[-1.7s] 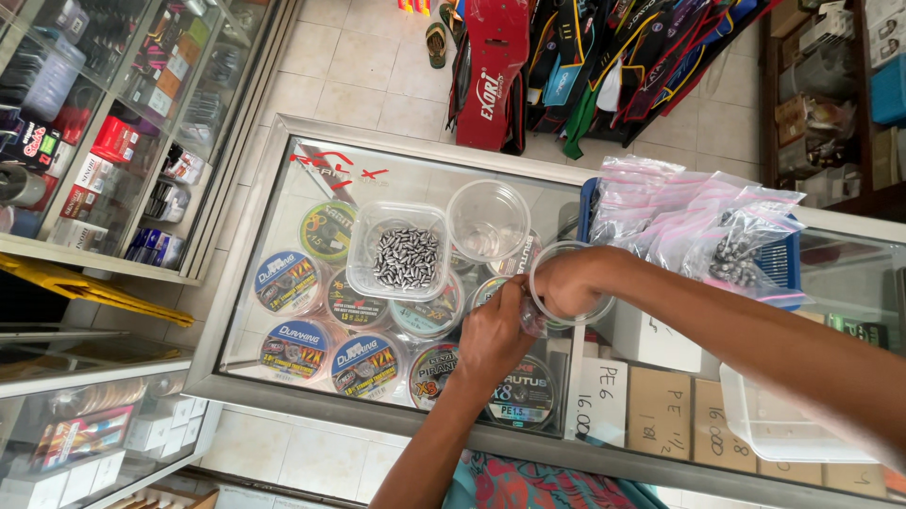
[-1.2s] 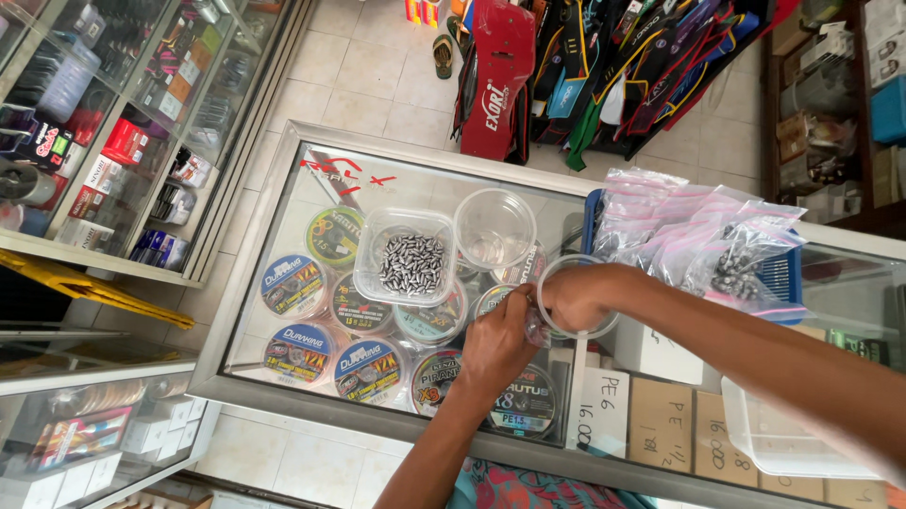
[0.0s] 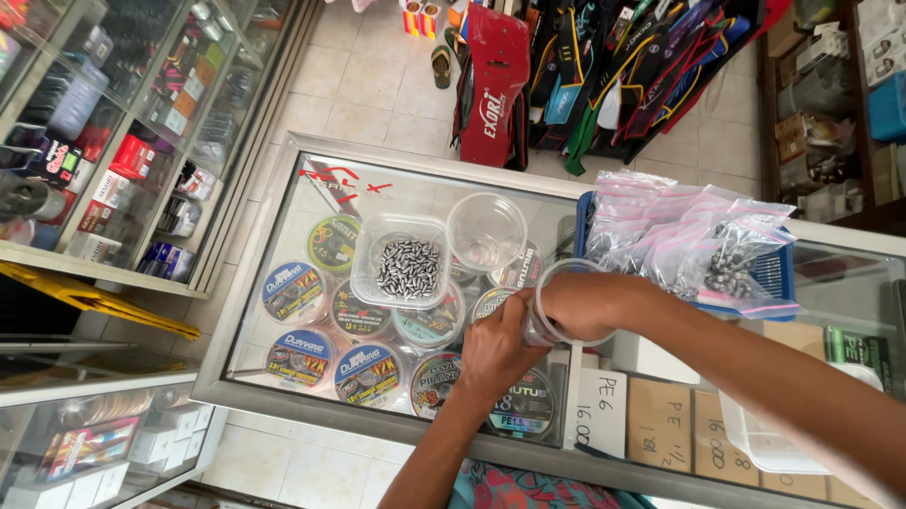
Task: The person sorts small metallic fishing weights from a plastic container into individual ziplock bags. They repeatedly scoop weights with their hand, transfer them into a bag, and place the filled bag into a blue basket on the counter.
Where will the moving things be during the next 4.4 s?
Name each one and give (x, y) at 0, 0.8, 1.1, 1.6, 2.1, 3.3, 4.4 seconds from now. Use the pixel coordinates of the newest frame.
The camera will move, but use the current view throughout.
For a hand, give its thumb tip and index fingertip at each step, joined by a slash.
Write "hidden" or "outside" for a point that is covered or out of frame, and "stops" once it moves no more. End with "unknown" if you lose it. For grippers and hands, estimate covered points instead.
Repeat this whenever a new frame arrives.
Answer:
round clear plastic cup: (575, 303) (558, 270) stops
small clear ziplock bag: (535, 327) (502, 331) (494, 326) (497, 329) (507, 331) (761, 337) (769, 251)
left hand: (555, 336)/(525, 308) (532, 325)/(488, 322) (517, 342)/(487, 317) (535, 334)/(495, 314) (540, 335)/(501, 330) (828, 362)/(815, 356) (829, 214)/(826, 194)
right hand: (566, 326)/(563, 330) (551, 324)/(526, 315) (520, 346)/(502, 344) (523, 346)/(503, 340) (529, 363)/(522, 346) (843, 318)/(825, 308) (818, 231)/(801, 229)

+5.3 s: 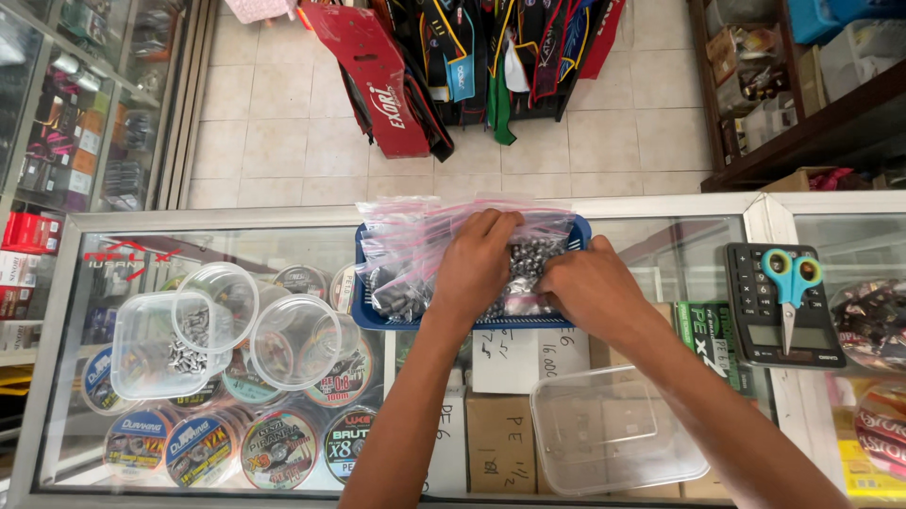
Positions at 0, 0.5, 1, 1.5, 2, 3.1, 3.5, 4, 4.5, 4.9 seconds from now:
small clear ziplock bag: hidden hidden hidden (557, 293) (327, 411) (69, 482) outside (52, 488) (63, 473) (63, 485)
square clear plastic container of metal weights: (167, 344) (167, 344) (167, 344) (167, 344) (167, 344) (167, 344) (167, 344) (167, 344) (167, 344) (139, 358)
left hand: (499, 241)/(519, 224) (500, 235)/(519, 222) (498, 235)/(518, 229) (498, 243)/(512, 231) (307, 463)/(315, 451) outside outside (86, 496)/(49, 445) (106, 492)/(68, 443) (60, 492)/(82, 459)
right hand: (544, 300)/(551, 303) (544, 305)/(545, 302) (555, 287)/(547, 294) (577, 298)/(560, 291) (347, 443)/(354, 425) (135, 494)/(95, 490) (71, 504)/outside (24, 500)/(75, 478) (52, 500)/(36, 496) (70, 461)/(64, 444)

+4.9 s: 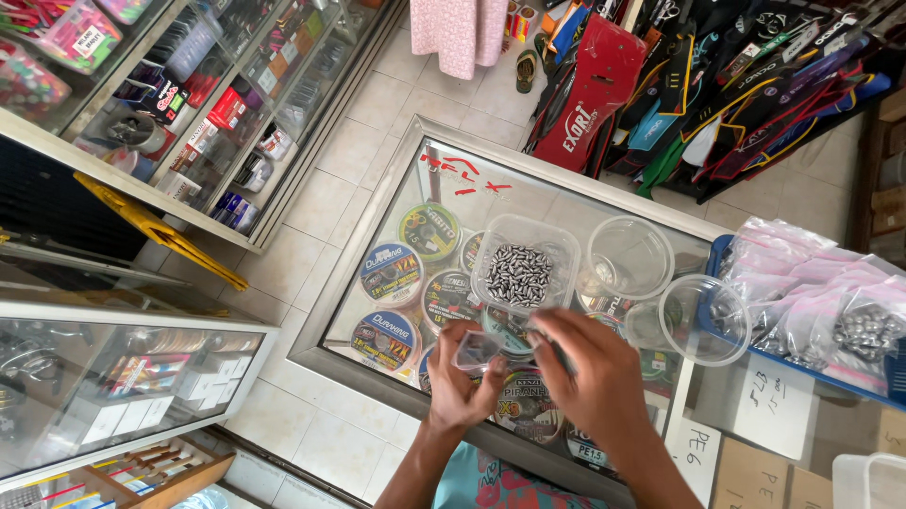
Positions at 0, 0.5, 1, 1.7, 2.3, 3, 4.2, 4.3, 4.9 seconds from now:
square clear plastic container of metal weights: (525, 267) (536, 309) stops
left hand: (499, 360)/(482, 336) (498, 355)/(474, 329) (496, 363)/(479, 330) (507, 355)/(484, 330) stops
right hand: (538, 337)/(531, 319) (546, 379)/(539, 354) (550, 329)/(528, 327) (547, 322)/(524, 315) (525, 325)/(522, 321) (534, 330)/(526, 323) (536, 321)/(526, 315) (532, 320)/(525, 317) (518, 340)/(503, 329)

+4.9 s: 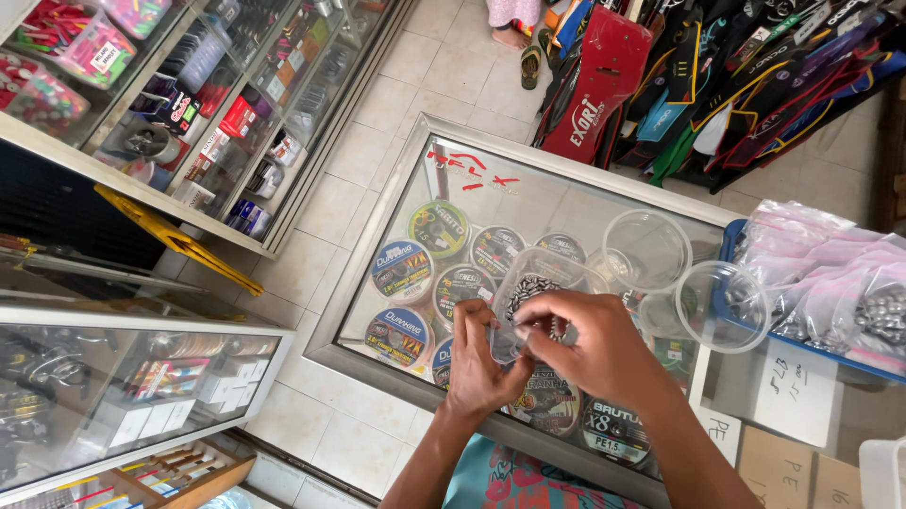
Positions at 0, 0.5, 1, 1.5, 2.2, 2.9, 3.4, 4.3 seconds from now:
right hand: (530, 329)/(515, 318) (541, 318)/(537, 308) (545, 307)/(541, 307) (535, 334)/(516, 315) (556, 328)/(544, 304) (545, 322)/(563, 327) (556, 329)/(536, 319) (527, 348)/(499, 342)

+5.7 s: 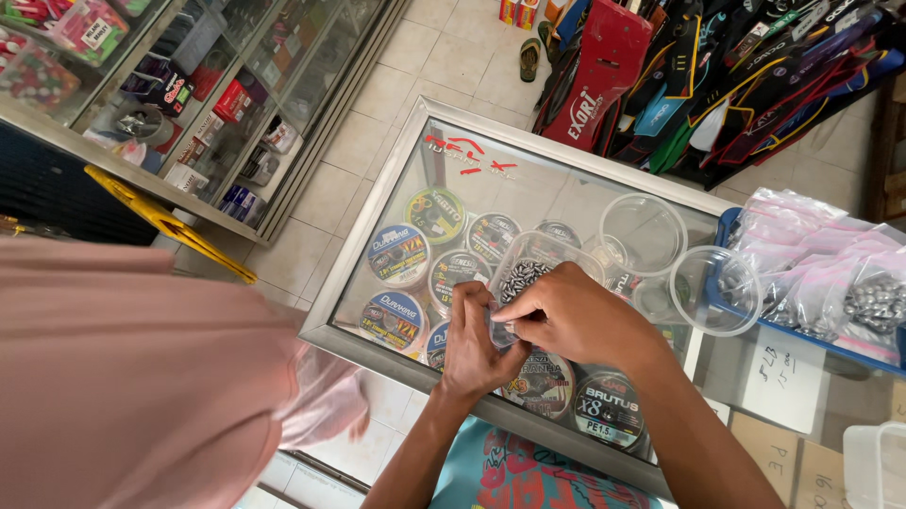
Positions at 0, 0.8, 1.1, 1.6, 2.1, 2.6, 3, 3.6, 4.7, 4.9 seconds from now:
right hand: (523, 326)/(489, 322) (524, 320)/(496, 314) (523, 323)/(492, 317) (521, 318)/(508, 335) (517, 323)/(536, 340) (495, 317)/(503, 331) (504, 318)/(512, 327) (513, 310)/(495, 313) (557, 293)/(537, 281) (553, 324)/(522, 290)

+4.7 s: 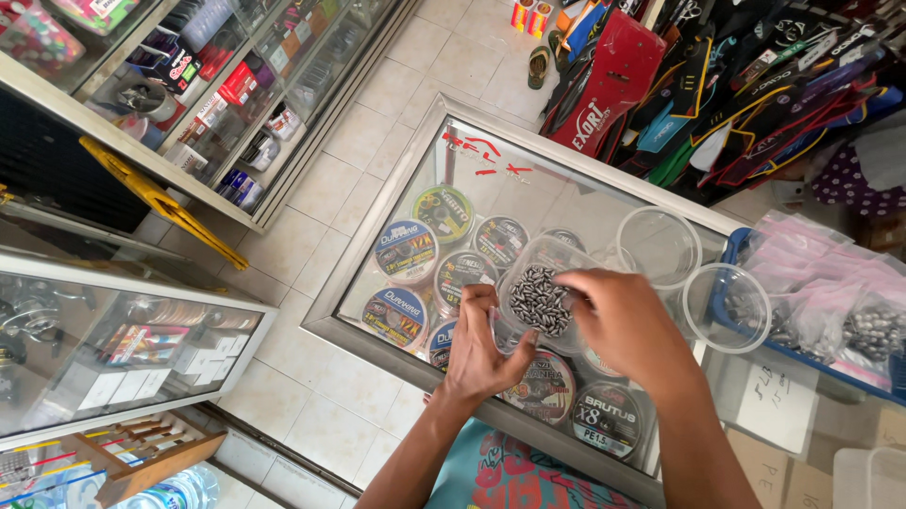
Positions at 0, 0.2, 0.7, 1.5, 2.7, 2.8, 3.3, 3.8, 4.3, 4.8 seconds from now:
small clear ziplock bag: (505, 334) (508, 330) (508, 329) (502, 328) (500, 329) (501, 328) (502, 328) (497, 331) (491, 310) (480, 298)
left hand: (534, 332)/(498, 315) (538, 333)/(499, 315) (530, 338)/(497, 310) (509, 332)/(495, 314) (513, 331)/(490, 306) (514, 329)/(490, 306) (513, 333)/(491, 310) (510, 328)/(490, 305) (498, 318)/(488, 294) (479, 302)/(472, 282)
right hand: (575, 298)/(555, 285) (564, 329)/(535, 294) (561, 308)/(542, 294) (557, 300)/(546, 299) (506, 322)/(486, 302) (511, 320)/(489, 299) (501, 327)/(484, 309) (490, 324)/(489, 316) (559, 319)/(534, 287) (552, 306)/(545, 308)

